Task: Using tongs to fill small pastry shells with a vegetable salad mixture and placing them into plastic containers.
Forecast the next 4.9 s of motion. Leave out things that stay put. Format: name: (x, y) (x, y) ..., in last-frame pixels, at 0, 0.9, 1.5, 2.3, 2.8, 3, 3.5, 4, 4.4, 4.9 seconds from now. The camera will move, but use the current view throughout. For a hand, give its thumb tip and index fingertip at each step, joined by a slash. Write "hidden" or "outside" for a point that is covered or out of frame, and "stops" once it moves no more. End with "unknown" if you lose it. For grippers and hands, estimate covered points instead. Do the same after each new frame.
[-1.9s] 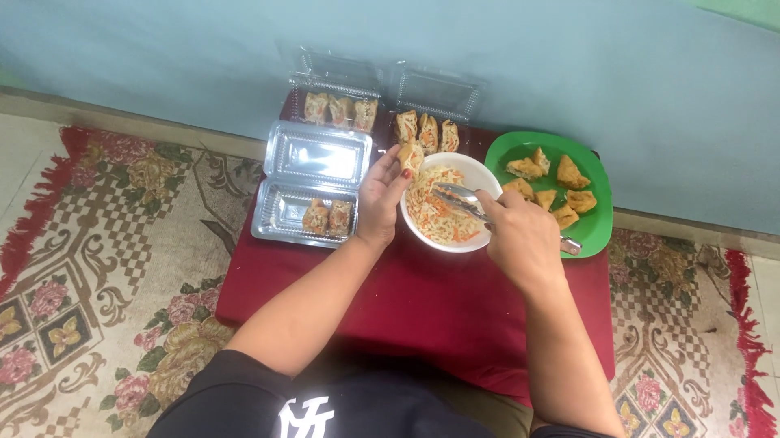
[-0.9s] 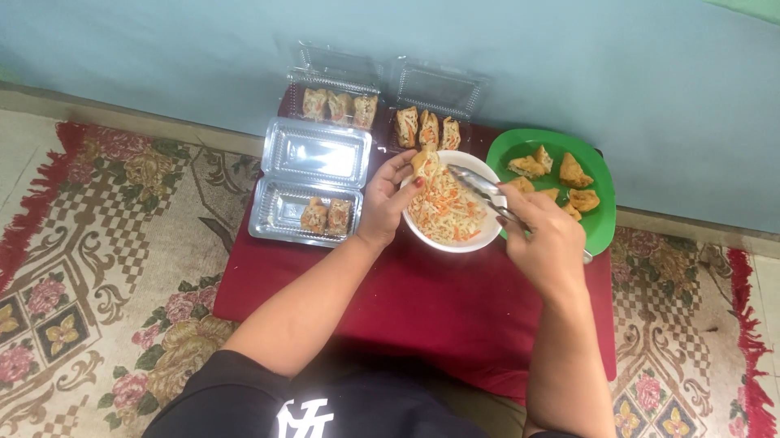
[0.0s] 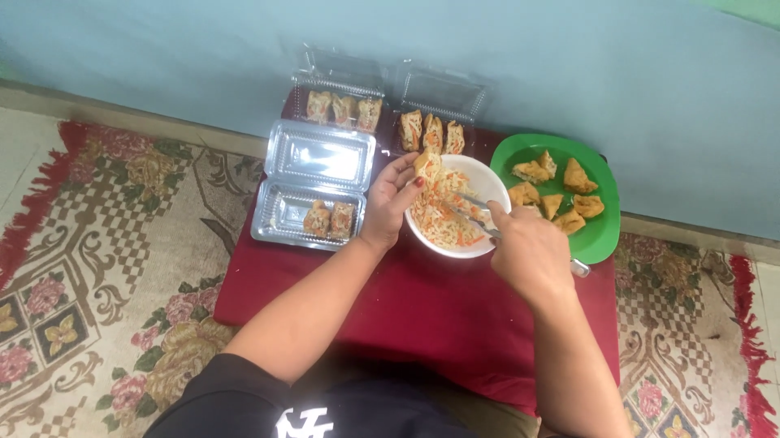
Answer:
metal tongs: (495, 224) (492, 204) (516, 217) (509, 220) (505, 187) (497, 187) (514, 190) (503, 199) (502, 196) (499, 193)
left hand: (423, 180)/(417, 154) (429, 183)/(422, 153) (412, 168)/(415, 150) (415, 170)/(417, 151) stops
right hand: (499, 239)/(495, 208) (492, 222)/(489, 194) (519, 237)/(510, 213) (521, 235)/(502, 209) (515, 191)/(497, 172) (513, 186)/(482, 168) (524, 198)/(507, 175) (508, 208)/(500, 185) stops

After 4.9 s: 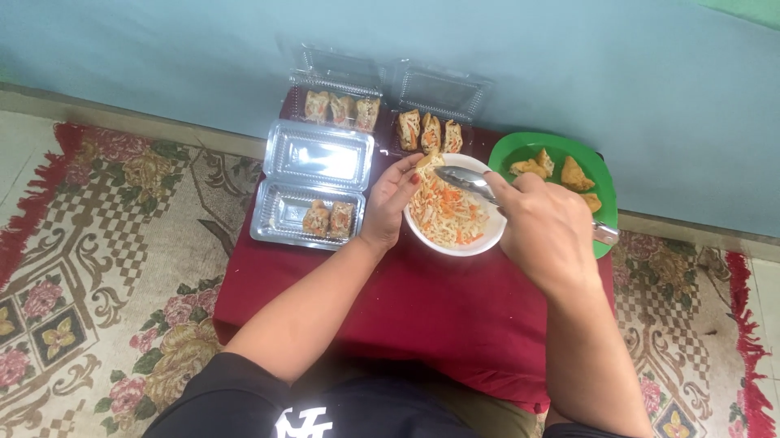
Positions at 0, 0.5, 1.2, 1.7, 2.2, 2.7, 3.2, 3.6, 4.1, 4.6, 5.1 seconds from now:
metal tongs: (500, 195) (523, 204) (493, 220) (518, 208) (496, 201) (528, 209) (522, 221) (519, 220) (514, 226) (502, 220) (527, 216)
fried pastry shell with salad filling: (429, 165) (423, 161) (429, 164) (433, 166) (430, 161) (410, 155) (412, 153) (412, 154) (417, 143) (418, 147) (423, 151)
right hand: (506, 205)/(496, 188) (526, 218)/(522, 190) (491, 229)/(485, 203) (516, 229)/(511, 201) (493, 217)/(494, 184) (524, 234)/(531, 196) (523, 246)/(518, 204) (522, 246)/(516, 204) (524, 239)/(504, 210) (508, 233)/(496, 204) (532, 234)/(515, 208)

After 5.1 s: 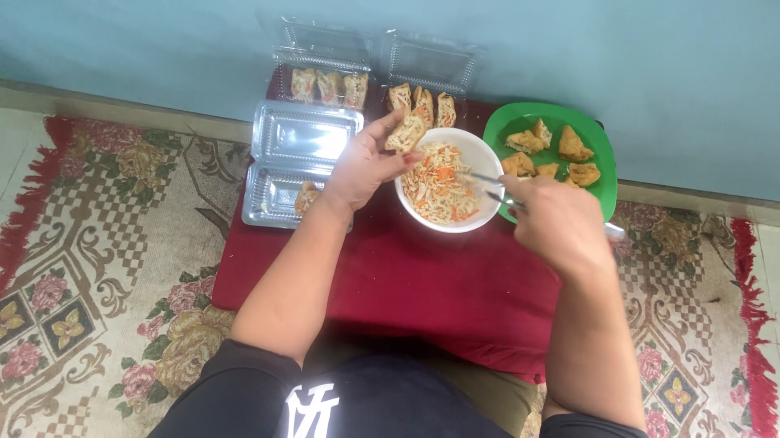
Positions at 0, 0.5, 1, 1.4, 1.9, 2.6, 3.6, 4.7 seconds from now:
metal tongs: (514, 196) (516, 159) (515, 154) (526, 158) (505, 198) (507, 197) (529, 156) (513, 147)
fried pastry shell with salad filling: (406, 134) (419, 150) (420, 155) (420, 150) (412, 138) (415, 140) (422, 148) (421, 157)
left hand: (413, 160)/(400, 113) (419, 185)/(421, 134) (418, 189)/(426, 140) (419, 183)/(423, 131) (421, 169)/(409, 115) (421, 168)/(410, 114) (413, 173)/(420, 131) (413, 189)/(428, 144)
right hand: (520, 214)/(503, 188) (529, 159)/(494, 141) (513, 162)/(486, 139) (546, 160)/(516, 131) (514, 213)/(497, 188) (513, 212)/(500, 187) (540, 150)/(516, 135) (500, 148)/(481, 134)

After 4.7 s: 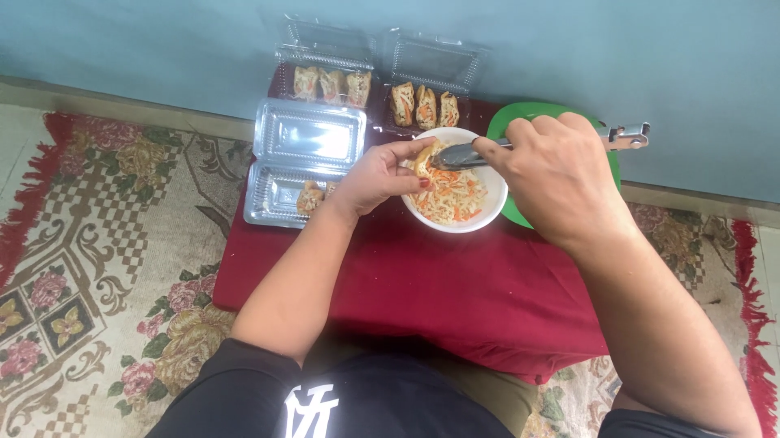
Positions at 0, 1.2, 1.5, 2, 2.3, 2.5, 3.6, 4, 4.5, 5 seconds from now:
metal tongs: (518, 147) (518, 187) (515, 190) (502, 186) (492, 180) (493, 179) (489, 178) (514, 176) (487, 183) (509, 181)
fried pastry shell with salad filling: (425, 157) (412, 150) (412, 149) (412, 150) (414, 148) (415, 148) (414, 148) (417, 152) stops
left hand: (417, 189)/(432, 144) (406, 153)/(408, 134) (412, 149)/(410, 134) (413, 150)/(410, 133) (418, 156)/(413, 134) (416, 157)/(413, 133) (412, 160)/(413, 133) (413, 161)/(414, 136) (410, 161)/(415, 140) (414, 155)/(419, 143)
right hand: (506, 148)/(486, 134) (522, 199)/(517, 183) (522, 206)/(513, 182) (505, 198)/(491, 169) (497, 184)/(478, 164) (497, 182)/(479, 164) (505, 181)/(475, 162) (523, 183)/(508, 162) (491, 194)/(483, 166) (512, 206)/(511, 162)

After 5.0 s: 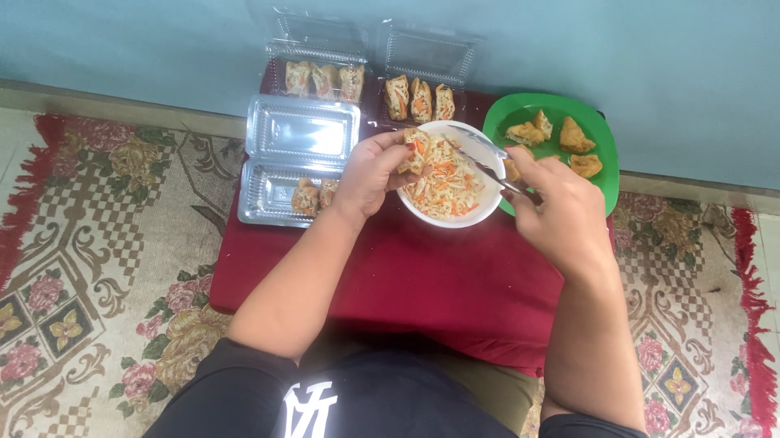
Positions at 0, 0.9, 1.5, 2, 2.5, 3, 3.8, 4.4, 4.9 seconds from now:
metal tongs: (507, 174) (514, 194) (501, 197) (497, 198) (509, 195) (510, 186) (509, 201) (527, 187) (529, 186)
fried pastry shell with salad filling: (414, 150) (416, 149) (416, 157) (417, 162) (423, 161) (424, 159) (428, 161) (420, 158) (423, 156)
left hand: (410, 149)/(415, 136) (416, 151)/(416, 136) (411, 146)/(412, 141) (411, 151)/(413, 146) (417, 147)/(419, 147) (414, 148)/(415, 148) (424, 161)/(425, 152) (424, 158)/(420, 145) (424, 161)/(423, 140)
right hand: (511, 199)/(509, 155) (513, 216)/(509, 177) (509, 216)/(499, 182) (512, 210)/(491, 188) (520, 204)/(503, 185) (519, 189)/(502, 173) (527, 211)/(514, 185) (515, 196)/(534, 171) (515, 195)/(542, 165)

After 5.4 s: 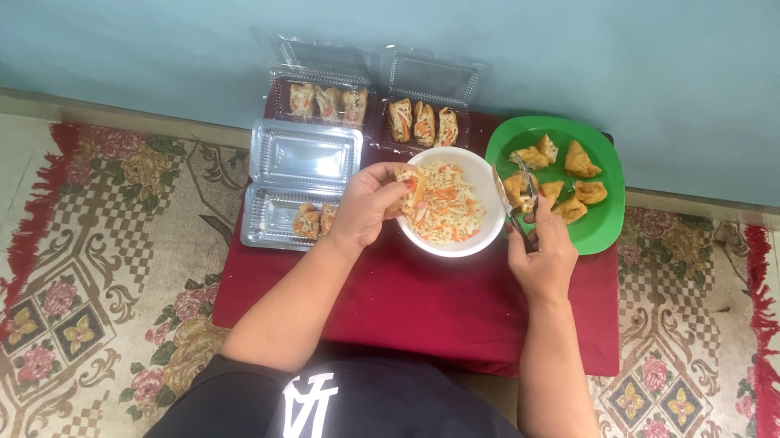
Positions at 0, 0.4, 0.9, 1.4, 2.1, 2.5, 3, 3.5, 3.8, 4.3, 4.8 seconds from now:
metal tongs: (524, 214) (524, 213) (531, 217) (517, 214) (517, 212) (507, 219) (473, 218) (503, 217) (513, 215) (517, 220) (500, 232)
fried pastry shell with salad filling: (408, 187) (408, 187) (411, 184) (407, 179) (416, 175) (416, 174) (408, 170) (409, 173) (409, 178) (406, 174) (408, 169)
left hand: (412, 186)/(412, 170) (414, 184)/(412, 172) (415, 184)/(414, 169) (415, 184)/(412, 168) (412, 196)/(417, 156) (413, 204)/(414, 156) (410, 203)/(403, 152) (406, 184)/(407, 157) (410, 179)/(410, 163) (412, 182)/(406, 161) (405, 170)/(406, 152)
right hand: (511, 222)/(540, 194) (510, 222)/(540, 196) (515, 226)/(544, 195) (525, 226)/(518, 207) (528, 223)/(511, 202) (504, 242)/(501, 205) (475, 239)/(472, 204) (498, 241)/(502, 199) (508, 242)/(516, 203) (517, 247)/(519, 211) (501, 247)/(495, 218)

